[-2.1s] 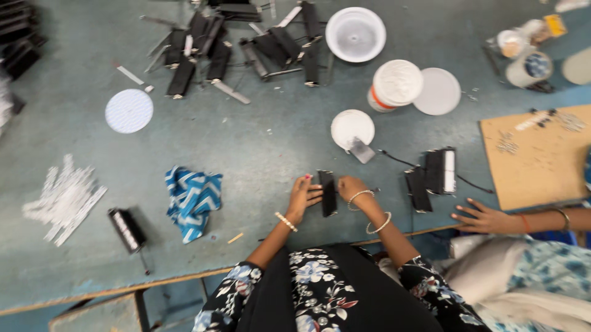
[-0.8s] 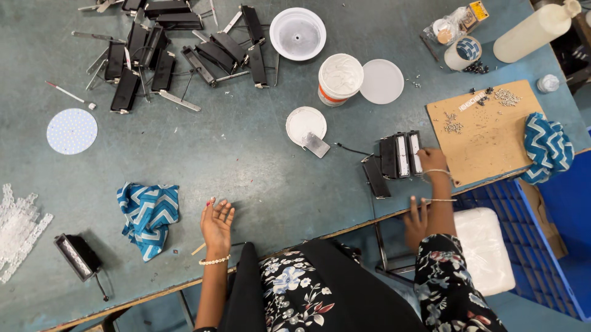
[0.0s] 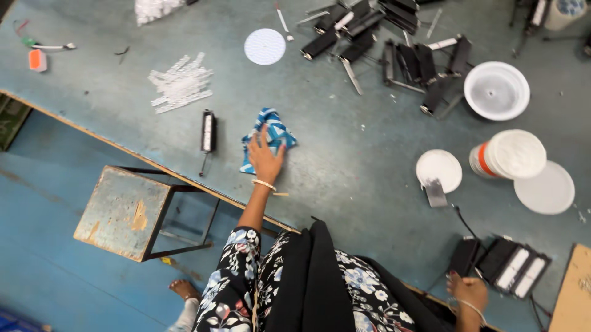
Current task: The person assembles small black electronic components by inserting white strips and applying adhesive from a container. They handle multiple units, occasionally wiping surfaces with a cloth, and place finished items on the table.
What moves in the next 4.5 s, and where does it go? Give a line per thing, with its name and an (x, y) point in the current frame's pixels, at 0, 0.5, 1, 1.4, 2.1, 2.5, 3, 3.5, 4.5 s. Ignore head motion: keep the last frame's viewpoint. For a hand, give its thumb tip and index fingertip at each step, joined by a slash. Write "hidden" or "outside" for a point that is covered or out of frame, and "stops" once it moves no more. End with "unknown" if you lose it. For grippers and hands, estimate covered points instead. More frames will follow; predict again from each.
black LED light bar: (462, 259) (317, 156) (223, 126) stops
blue zigzag-patterned cloth: (270, 136) (305, 145) (304, 145) (295, 148) (294, 152) (311, 138) stops
round white LED plate: (265, 46) (265, 46) (265, 46) (265, 46) (265, 46) (265, 46) (277, 39) (280, 47) (298, 123)
white bowl-shaped lamp housing: (497, 90) (497, 90) (497, 90) (497, 90) (497, 90) (497, 90) (491, 80) (502, 83) (358, 158)
left hand: (282, 148)/(265, 129) (303, 162)/(305, 155) (300, 158)/(300, 150) (302, 151)/(308, 148) (300, 148)/(294, 152) (281, 97)/(274, 81) (289, 52)/(268, 15) (290, 58)/(278, 21) (270, 97)/(311, 102)
right hand: (451, 265)/(460, 277) (324, 170)/(330, 176) (225, 143)/(228, 135) (286, 147)/(289, 131) (298, 129)/(300, 136) (336, 134)/(341, 121) (481, 78)/(479, 88) (488, 98)/(484, 100) (439, 183)/(433, 199)

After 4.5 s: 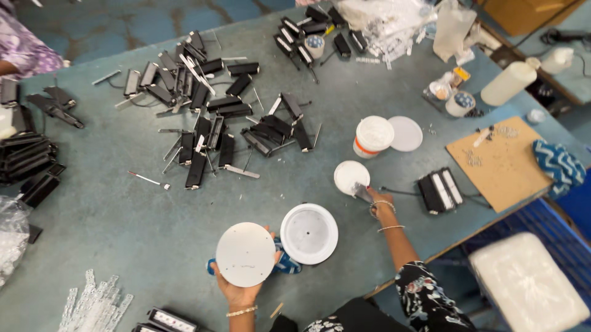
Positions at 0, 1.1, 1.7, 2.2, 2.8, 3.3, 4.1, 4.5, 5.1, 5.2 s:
round white LED plate: (246, 255) (336, 201) (362, 163) (366, 157) (370, 156) (371, 154) (382, 159) stops
flat metal scraper: (363, 193) (367, 134) (388, 121) (402, 116) (406, 120) (376, 149) (388, 149) (394, 151) (392, 147) (393, 146)
left hand: (208, 267)/(241, 231) (314, 203)/(327, 186) (342, 156)/(356, 151) (342, 150)/(363, 145) (346, 150)/(367, 142) (350, 153)/(365, 140) (379, 163)/(373, 149) (383, 157)/(374, 145) stops
right hand: (367, 185)/(376, 198) (371, 133)/(363, 130) (396, 118)/(389, 117) (415, 117)/(407, 112) (417, 122)/(410, 115) (390, 162)/(384, 147) (388, 150)/(383, 151) stops

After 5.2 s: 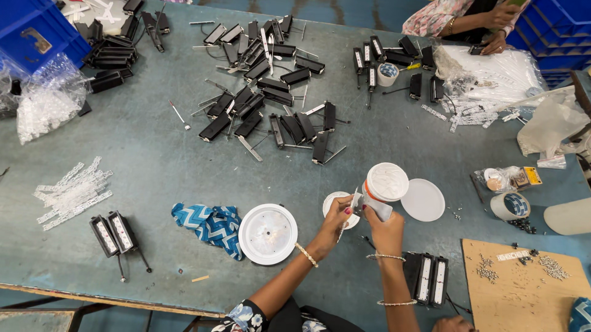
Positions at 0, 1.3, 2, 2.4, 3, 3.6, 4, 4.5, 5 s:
round white LED plate: (349, 213) (292, 202) (258, 197) (257, 197) (261, 197) (268, 205) (262, 206) (263, 201) (269, 206)
flat metal scraper: (375, 207) (294, 207) (265, 205) (273, 212) (286, 208) (263, 234) (276, 203) (282, 220) (268, 195)
left hand: (347, 209)/(354, 198) (271, 176)/(301, 185) (236, 174)/(266, 181) (237, 181)/(263, 179) (243, 189)/(265, 173) (246, 188)/(279, 187) (237, 185)/(271, 185) (241, 189)/(269, 183) (249, 193)/(274, 188)
right hand: (366, 208)/(365, 206) (304, 231)/(289, 219) (278, 220)/(269, 205) (276, 217)/(273, 203) (278, 212)/(280, 202) (265, 232)/(258, 218) (287, 214)/(274, 198) (276, 223)/(280, 212) (269, 199)/(266, 188)

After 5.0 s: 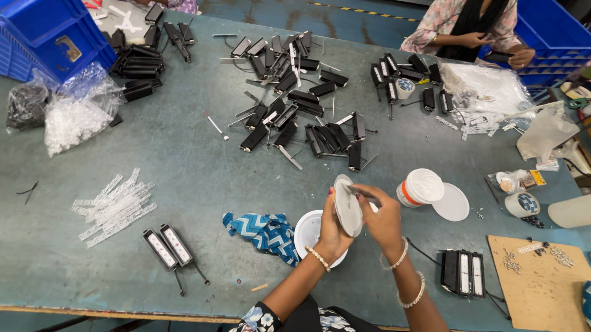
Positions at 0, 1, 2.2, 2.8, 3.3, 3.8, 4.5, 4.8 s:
round white LED plate: (347, 206) (257, 234) (250, 227) stops
white bowl-shaped lamp housing: (313, 238) (313, 238) (331, 235) (331, 245) (336, 247) (336, 235) (371, 201) (386, 201)
flat metal scraper: (359, 194) (366, 234) (334, 253) (407, 181) (414, 181) (433, 178) (443, 175) (440, 178)
left hand: (330, 193)/(348, 188) (234, 226)/(237, 238) (319, 214)/(311, 219) (317, 229)/(309, 222) (321, 234)/(323, 229) (315, 230)/(314, 220) (345, 192)/(348, 190) (360, 194)/(363, 194)
right hand: (360, 198)/(356, 187) (363, 238)/(361, 232) (342, 253)/(336, 244) (409, 182)/(408, 179) (414, 182)/(410, 178) (436, 180)/(432, 175) (448, 178)/(443, 172) (444, 181)/(439, 175)

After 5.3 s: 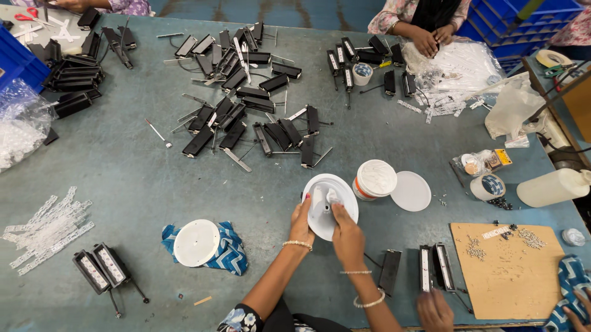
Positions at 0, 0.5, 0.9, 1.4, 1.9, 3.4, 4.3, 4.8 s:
white bowl-shaped lamp housing: (329, 207) (325, 218) (325, 222) (326, 221) (325, 220) (315, 200) (313, 201) (316, 213)
flat metal scraper: (334, 200) (339, 208) (335, 206) (313, 232) (342, 231) (386, 183) (396, 186) (319, 201)
left hand: (306, 197)/(313, 198) (310, 210)/(309, 208) (315, 209)/(313, 209) (302, 199)/(312, 207) (295, 197)/(313, 200) (279, 191)/(295, 186) (280, 189)/(296, 187) (293, 190)/(301, 198)
right hand: (339, 219)/(334, 203) (345, 205)/(349, 215) (330, 209)/(330, 200) (325, 244)/(310, 235) (348, 236)/(341, 226) (391, 188)/(385, 179) (399, 185)/(394, 176) (337, 210)/(321, 200)

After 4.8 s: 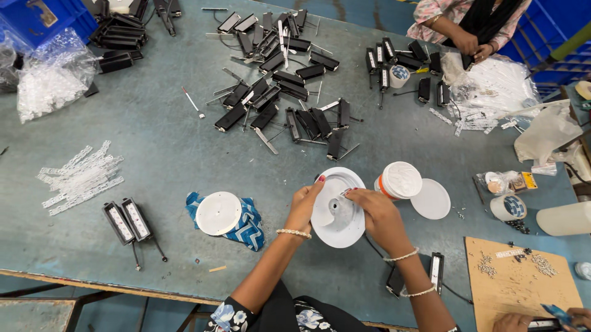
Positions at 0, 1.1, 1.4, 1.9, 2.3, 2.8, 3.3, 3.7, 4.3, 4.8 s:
flat metal scraper: (347, 195) (347, 219) (348, 238) (349, 231) (331, 213) (353, 242) (343, 225) (361, 209) (354, 205) (320, 210)
left hand: (320, 180)/(325, 190) (325, 188)/(326, 194) (322, 189)/(323, 194) (323, 191)/(322, 193) (320, 187)/(323, 193) (314, 183)/(326, 193) (319, 188)/(320, 195) (322, 194)/(320, 196) (317, 192)/(318, 196) (304, 189)/(311, 195)
right hand: (364, 206)/(349, 194) (359, 226)/(351, 211) (349, 241)/(345, 225) (345, 231)/(343, 221) (336, 228)/(327, 216) (370, 250)/(347, 242) (348, 239)/(344, 225) (355, 211)/(356, 204) (348, 204)/(353, 210) (323, 212)/(323, 198)

